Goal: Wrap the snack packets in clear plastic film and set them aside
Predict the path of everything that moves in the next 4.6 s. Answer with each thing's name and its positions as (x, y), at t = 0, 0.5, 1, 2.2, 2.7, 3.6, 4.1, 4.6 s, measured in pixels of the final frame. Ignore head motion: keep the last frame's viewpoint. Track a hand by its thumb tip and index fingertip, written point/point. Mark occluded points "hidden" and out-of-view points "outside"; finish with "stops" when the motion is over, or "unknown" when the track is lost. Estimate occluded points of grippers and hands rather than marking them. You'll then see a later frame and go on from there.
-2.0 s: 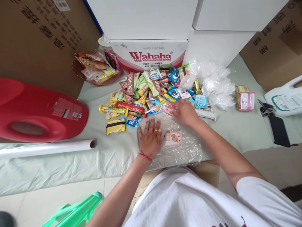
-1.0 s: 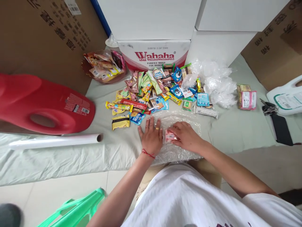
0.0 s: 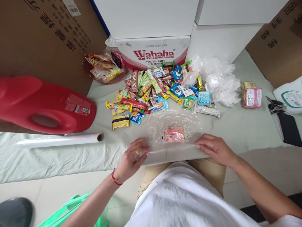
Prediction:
pink snack packet: (175, 135) (175, 135) (176, 132) (171, 135) (171, 134) (174, 134) (170, 129) (174, 131)
clear plastic film sheet: (174, 132) (173, 128) (175, 127) (173, 136) (176, 134) (182, 136) (171, 130) (174, 131)
left hand: (146, 152)/(148, 154) (134, 124)/(134, 121) (171, 141)/(177, 134) (156, 127)/(153, 125) (159, 138)/(156, 141) (179, 147)/(177, 132) (170, 149)/(177, 137) (178, 152)/(177, 133)
right hand: (198, 146)/(193, 146) (197, 130)/(196, 129) (169, 113)/(171, 108) (173, 162)/(177, 162) (174, 147)/(165, 142) (191, 134)/(192, 134) (172, 133)/(171, 132) (188, 151)/(183, 140)

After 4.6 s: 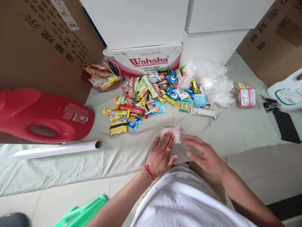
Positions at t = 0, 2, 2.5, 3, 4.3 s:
pink snack packet: (171, 134) (239, 76) (236, 59) stops
clear plastic film sheet: (171, 134) (239, 76) (236, 59) stops
wrapped pink and white snack bundle: (246, 97) (238, 62) (234, 51) hidden hidden
clear plastic film sheet: hidden hidden hidden (214, 96) (169, 120)
right hand: (186, 154)/(180, 143) (236, 78)/(242, 75) (244, 52)/(239, 56) (219, 100)/(212, 97) (171, 117)/(176, 121)

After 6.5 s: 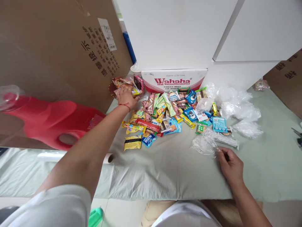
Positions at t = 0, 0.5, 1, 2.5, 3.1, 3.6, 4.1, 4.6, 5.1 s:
clear plastic film sheet: (205, 144) (205, 145) (205, 145) (203, 162) (206, 155) (209, 163) (207, 155) (203, 157) (211, 152)
translucent red plastic bowl: (126, 88) (120, 94) (176, 91) (284, 108) (291, 111) stops
bright pink snack packet: (139, 83) (139, 87) hidden (167, 89) stops
left hand: (138, 98)/(133, 91) (129, 113)/(127, 114) (163, 89)/(163, 91) (193, 177)/(197, 166) (198, 163)/(200, 163) (200, 149)/(197, 147) (198, 144)/(195, 151) (193, 140)/(189, 148) (186, 143)/(187, 149)
right hand: (218, 151)/(217, 150) (220, 152)/(216, 152) (221, 154)/(217, 153) (283, 110)/(284, 112) (209, 164)/(209, 158) (221, 161)/(218, 161) (227, 157)/(221, 160) (232, 156)/(227, 159) (218, 152)/(216, 153)

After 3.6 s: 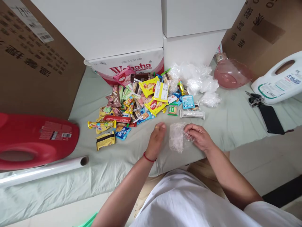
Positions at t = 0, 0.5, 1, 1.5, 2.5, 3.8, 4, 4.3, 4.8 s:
clear plastic film sheet: (177, 136) (175, 130) (172, 133) (178, 127) (173, 133) (170, 151) (171, 152) (172, 151) (168, 145)
left hand: (166, 127)/(167, 127) (164, 123)/(165, 131) (161, 121)/(161, 129) (153, 126)/(159, 131) (150, 128)/(146, 132) (152, 147)/(150, 151) (149, 146)/(147, 152) (155, 146)/(154, 153) (151, 151)/(135, 141)
right hand: (186, 132)/(185, 132) (190, 127)/(188, 131) (191, 125)/(192, 129) (182, 124)/(183, 127) (196, 135)/(195, 123) (185, 132)/(187, 135) (194, 132)/(194, 135) (176, 143)/(176, 133) (183, 124)/(184, 129)

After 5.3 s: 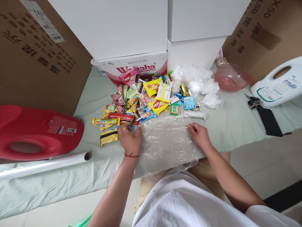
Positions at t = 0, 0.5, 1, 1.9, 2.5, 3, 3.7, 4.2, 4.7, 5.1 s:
clear plastic film sheet: (167, 144) (171, 145) (171, 145) (171, 145) (169, 144) (169, 137) (165, 132) (165, 133) (168, 137) (167, 140)
yellow snack packet with white label: (164, 93) (162, 91) (162, 94) (166, 136) (172, 136) (172, 136) (173, 134) (174, 133) (171, 136) (170, 138)
yellow snack packet with red logo: (159, 106) (159, 106) (163, 112) hidden hidden hidden hidden hidden hidden hidden
left hand: (137, 126)/(132, 126) (160, 138)/(160, 128) (161, 139)/(161, 129) (155, 135)/(156, 125) (154, 175)/(161, 166) (144, 156)/(147, 156) (173, 146)/(179, 138) (176, 142)/(180, 136) (172, 146)/(180, 140) (125, 131)/(129, 133)
right hand: (188, 126)/(188, 130) (166, 96)/(173, 95) (164, 105)/(158, 89) (171, 144)/(161, 128) (199, 158)/(191, 153) (198, 141)/(195, 142) (171, 117)/(172, 113) (165, 119)/(165, 119) (176, 141)/(167, 139) (177, 148)/(168, 146)

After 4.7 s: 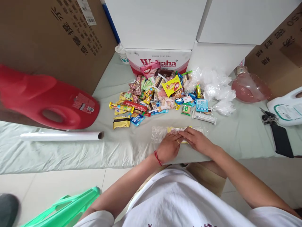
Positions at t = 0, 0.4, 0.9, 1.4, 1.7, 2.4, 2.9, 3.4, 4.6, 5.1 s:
clear plastic film sheet: (177, 134) (177, 137) (180, 137) (188, 134) (187, 135) (177, 132) (185, 132) (183, 128) (248, 89) (251, 92)
yellow snack packet with white label: (178, 134) (178, 136) (179, 136) (182, 134) (183, 134) (177, 132) (185, 132) (182, 128) (248, 89) (251, 92)
clear plastic film sheet: hidden hidden hidden hidden hidden hidden hidden (225, 107) (225, 107) (231, 105)
left hand: (179, 144)/(188, 140) (141, 119)/(144, 122) (164, 137)/(157, 139) (186, 145)/(186, 139) (182, 144)/(187, 135) (179, 145)/(187, 139) (183, 146)/(187, 132) (178, 135)/(178, 125) (160, 140)/(160, 140) (168, 141)/(168, 142)
right hand: (185, 139)/(176, 135) (184, 146)/(176, 142) (187, 148)/(179, 143) (213, 127)/(207, 125) (199, 130)/(199, 132) (178, 133)/(176, 132) (175, 153)/(172, 140) (201, 146)/(195, 146) (254, 79)/(246, 83) (238, 99)/(236, 100)

